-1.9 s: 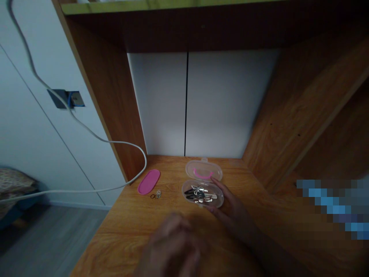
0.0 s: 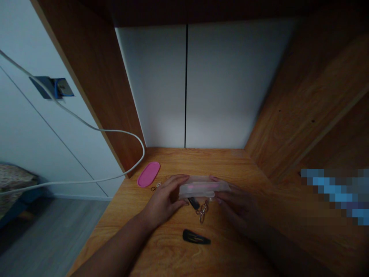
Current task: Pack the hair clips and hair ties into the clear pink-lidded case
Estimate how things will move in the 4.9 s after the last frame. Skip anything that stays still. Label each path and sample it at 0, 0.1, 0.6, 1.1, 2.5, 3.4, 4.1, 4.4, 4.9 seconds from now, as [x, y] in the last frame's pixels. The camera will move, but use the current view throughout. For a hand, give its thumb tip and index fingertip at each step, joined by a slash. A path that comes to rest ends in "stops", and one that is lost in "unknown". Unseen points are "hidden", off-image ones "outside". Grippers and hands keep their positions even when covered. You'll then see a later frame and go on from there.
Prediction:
clear plastic case with pink handle: [202, 188] [202, 189] [202, 192] [201, 183] [194, 175] stops
silver alligator hair clip: hidden hidden hidden [199, 214] [199, 214] [195, 214] [186, 199] [182, 193] [183, 196]
left hand: [187, 202]/[188, 178] [187, 201]/[188, 178] [184, 197]/[188, 178] [187, 198]/[186, 176] [182, 190]/[178, 170] [194, 218]/[196, 215] [188, 203]/[189, 204] [179, 195]/[179, 202] [181, 197]/[175, 206]
right hand: [219, 199]/[208, 194] [220, 201]/[209, 195] [221, 202]/[210, 195] [219, 198]/[214, 181] [215, 192]/[210, 173] [205, 218]/[205, 219] [207, 215]/[207, 206] [205, 226]/[206, 220] [207, 215]/[207, 219]

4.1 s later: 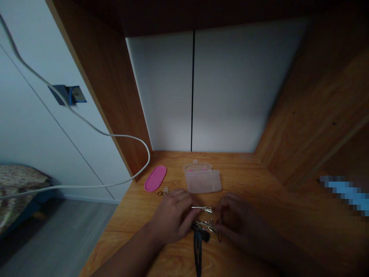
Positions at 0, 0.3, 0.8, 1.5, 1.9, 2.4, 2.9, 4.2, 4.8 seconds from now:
silver alligator hair clip: [196, 206] [191, 199] [192, 203] [197, 201] [202, 200] [196, 195] [200, 196] [213, 212] [196, 187]
slim silver hair clip: [202, 209] [202, 209] [202, 209] [207, 209] [209, 208] [216, 215] [216, 210] [215, 213] [197, 186]
left hand: [197, 210]/[199, 211] [188, 202]/[188, 209] [190, 204]/[184, 213] [193, 205]/[195, 210] [197, 205]/[206, 206] [192, 197]/[188, 212] [196, 197]/[202, 208] [207, 217]/[212, 212] [191, 193]/[194, 188]
right hand: [217, 224]/[218, 214] [216, 236]/[217, 229] [218, 224]/[217, 228] [214, 223]/[205, 219] [219, 216]/[211, 208] [219, 220]/[216, 215] [222, 214]/[219, 211] [221, 219]/[216, 208] [218, 190]/[217, 171]

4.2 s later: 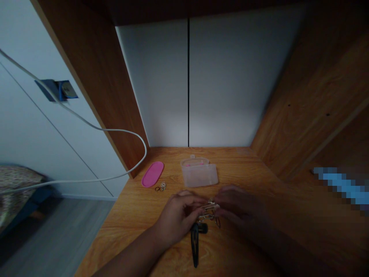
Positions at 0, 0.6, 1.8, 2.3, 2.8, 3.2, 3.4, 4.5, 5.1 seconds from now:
clear plastic case with pink handle: [199, 174] [200, 173] [199, 181] [198, 181] [198, 181] [203, 183] stops
silver alligator hair clip: [209, 204] [193, 181] [196, 190] [196, 188] [195, 189] [198, 191] stops
slim silver hair clip: [212, 205] [193, 179] [197, 190] [197, 189] [196, 189] [195, 192] [195, 192] hidden hidden
ornate metal hair clip: [205, 217] [205, 217] [205, 217] [198, 218] [203, 204] [214, 185] [213, 187] [205, 207] [187, 187]
left hand: [204, 210]/[209, 204] [187, 187]/[191, 182] [193, 195]/[196, 191] [192, 195]/[195, 190] [190, 194]/[195, 187] [195, 198]/[197, 187] [195, 200]/[198, 188] [201, 214]/[206, 202] [177, 188]/[186, 190]
right hand: [217, 211]/[213, 201] [214, 184]/[214, 165] [218, 193]/[215, 179] [208, 220]/[199, 218] [217, 210]/[206, 205] [225, 190]/[219, 187] [224, 189]/[219, 187] [223, 214]/[215, 211] unknown

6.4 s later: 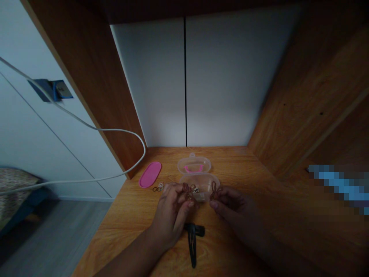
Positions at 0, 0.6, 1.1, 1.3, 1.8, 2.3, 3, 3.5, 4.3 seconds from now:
black snap hair clip: [192, 245] [192, 245] [192, 245] [192, 245] [192, 245] [192, 245] [197, 247] [202, 216] [205, 209]
black snap hair clip: [195, 229] [195, 229] [195, 229] [195, 229] [195, 229] [195, 229] [195, 248] [198, 219] [200, 212]
ornate metal hair clip: [191, 196] [209, 208] [218, 186] [217, 182] [202, 190] stops
gold twisted loop hair clip: [214, 191] [212, 208] [224, 187] [222, 183] [207, 189] stops
left hand: [190, 200]/[189, 193] [205, 217]/[210, 205] [188, 196]/[194, 183] [185, 192]/[192, 180] [188, 195]/[194, 192] [186, 192]/[192, 190] [182, 192]/[188, 189] [198, 221]/[201, 217] [199, 216]/[206, 212]
right hand: [209, 202]/[213, 203] [207, 216]/[212, 204] [226, 190]/[220, 186] [223, 185]/[219, 180] [218, 186]/[213, 178] [197, 268]/[185, 239] [201, 243]/[192, 241] [216, 217]/[208, 219] [221, 216]/[210, 213]

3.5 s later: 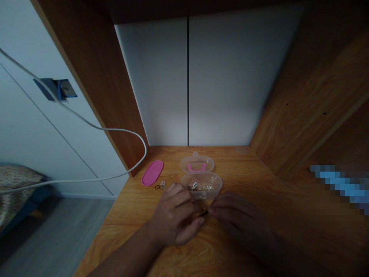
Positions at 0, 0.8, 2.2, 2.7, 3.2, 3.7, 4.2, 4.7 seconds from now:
black snap hair clip: [205, 213] [208, 207] [215, 192] [211, 198] [213, 197] [209, 197] [211, 198] [213, 197]
black snap hair clip: [203, 214] [205, 208] [190, 178] [180, 180] [182, 176] [190, 184] [202, 198] [207, 192]
left hand: [201, 218]/[204, 214] [202, 214]/[209, 209] [181, 185]/[186, 175] [178, 185]/[181, 181] [181, 187]/[177, 168] [184, 190]/[187, 187] [194, 200]/[201, 197] [194, 201]/[203, 188]
right hand: [219, 215]/[210, 216] [223, 213]/[213, 211] [222, 194]/[221, 189] [222, 197]/[214, 190] [219, 197]/[216, 189] [220, 199]/[218, 196] [220, 200]/[219, 198] [219, 198]/[218, 191]

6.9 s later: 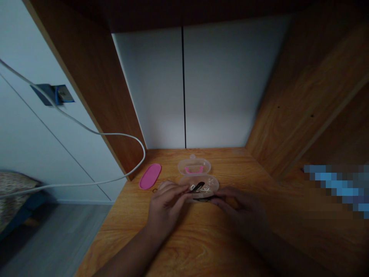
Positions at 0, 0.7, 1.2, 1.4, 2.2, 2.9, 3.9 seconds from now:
black snap hair clip: [205, 199] [202, 200] [204, 202] [205, 202] [202, 199] [191, 191] [191, 191]
black snap hair clip: [197, 188] [199, 197] [200, 200] [201, 201] [199, 199] [191, 182] [193, 187]
left hand: [189, 194]/[191, 187] [187, 197]/[196, 194] [190, 200]/[194, 191] [189, 201]/[199, 200] [192, 204]/[199, 202] [183, 188]/[187, 185] [161, 188]/[163, 186]
right hand: [213, 199]/[213, 196] [214, 198]/[214, 201] [212, 201]/[211, 202] [214, 201]/[213, 203] [213, 203]/[203, 200] [214, 191]/[210, 179] [215, 193]/[209, 180]

